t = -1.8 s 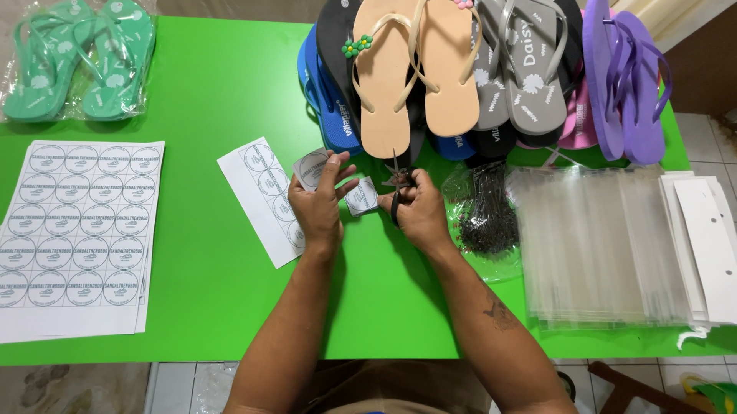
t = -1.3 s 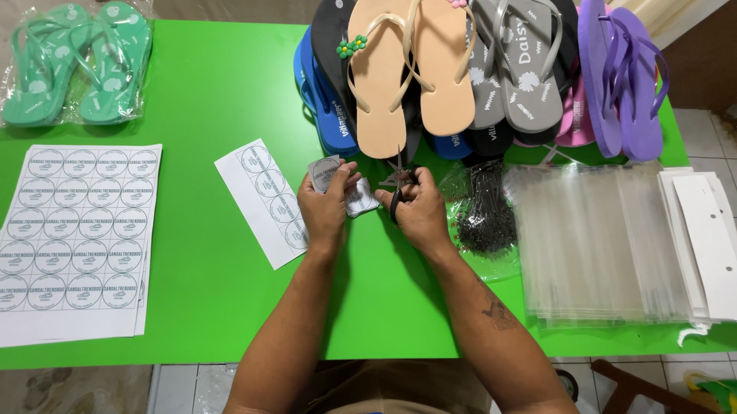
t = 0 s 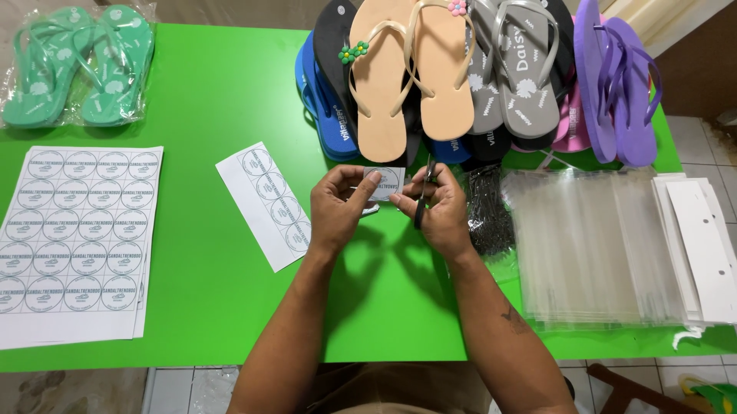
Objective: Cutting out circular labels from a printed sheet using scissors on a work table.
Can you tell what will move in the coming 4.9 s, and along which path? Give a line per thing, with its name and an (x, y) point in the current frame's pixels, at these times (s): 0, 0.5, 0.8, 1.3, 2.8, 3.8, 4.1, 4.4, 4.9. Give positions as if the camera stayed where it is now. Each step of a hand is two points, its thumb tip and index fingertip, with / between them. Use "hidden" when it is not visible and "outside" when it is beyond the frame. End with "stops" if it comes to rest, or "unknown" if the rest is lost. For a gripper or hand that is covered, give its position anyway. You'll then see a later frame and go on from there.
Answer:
black-handled scissors: (425, 190) (420, 188) (395, 212) stops
square paper label with round logo: (383, 184) (366, 162) (367, 162) (376, 166) (374, 166) (372, 166) (368, 170) stops
left hand: (381, 176)/(374, 175) (369, 169)/(367, 175) (367, 170)/(365, 178) (378, 173)/(372, 183) stops
right hand: (392, 196)/(417, 179) (395, 193)/(399, 198) (376, 224)/(380, 236) (375, 219)/(385, 238) (374, 214)/(385, 242) (371, 215)/(386, 244) (368, 222)/(384, 244) stops

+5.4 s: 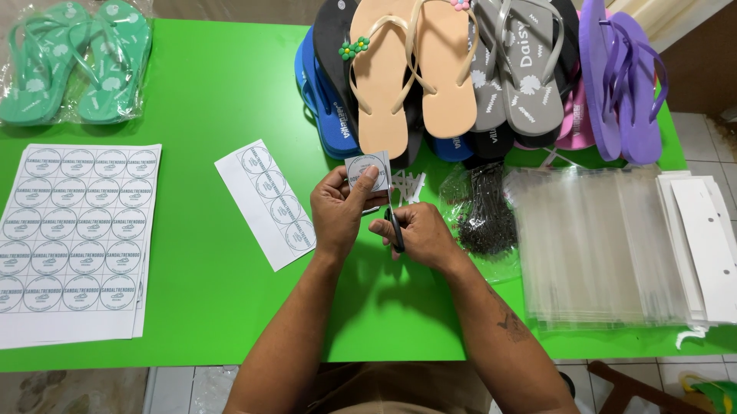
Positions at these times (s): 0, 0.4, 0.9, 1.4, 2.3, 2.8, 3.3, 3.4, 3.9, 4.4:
square paper label with round logo: (368, 173) (369, 177) (370, 177) (370, 178) (368, 183) stops

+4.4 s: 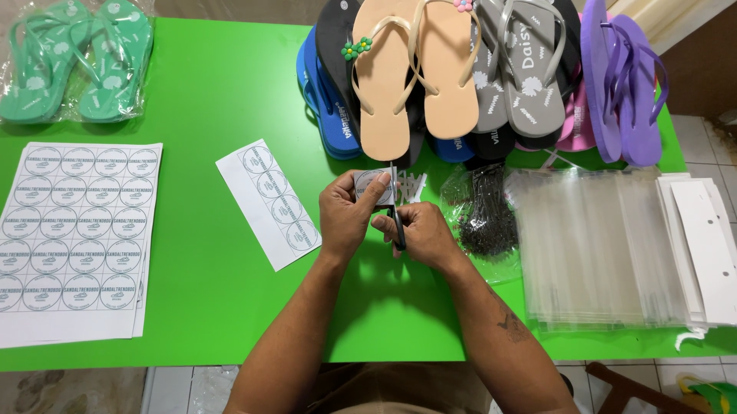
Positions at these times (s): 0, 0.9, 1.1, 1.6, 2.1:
black-handled scissors: (395, 207) (437, 185) (428, 191) (441, 192) (444, 189)
square paper label with round logo: (373, 187) (373, 187) (374, 187) (392, 196) (360, 188)
left hand: (388, 173)/(384, 178) (389, 171)/(382, 178) (388, 174)/(382, 179) (388, 184)/(381, 181) (353, 173)/(348, 175)
right hand: (372, 216)/(387, 240) (419, 173)/(404, 194) (389, 199)/(409, 182) (409, 184)/(434, 173) (413, 179)/(437, 171)

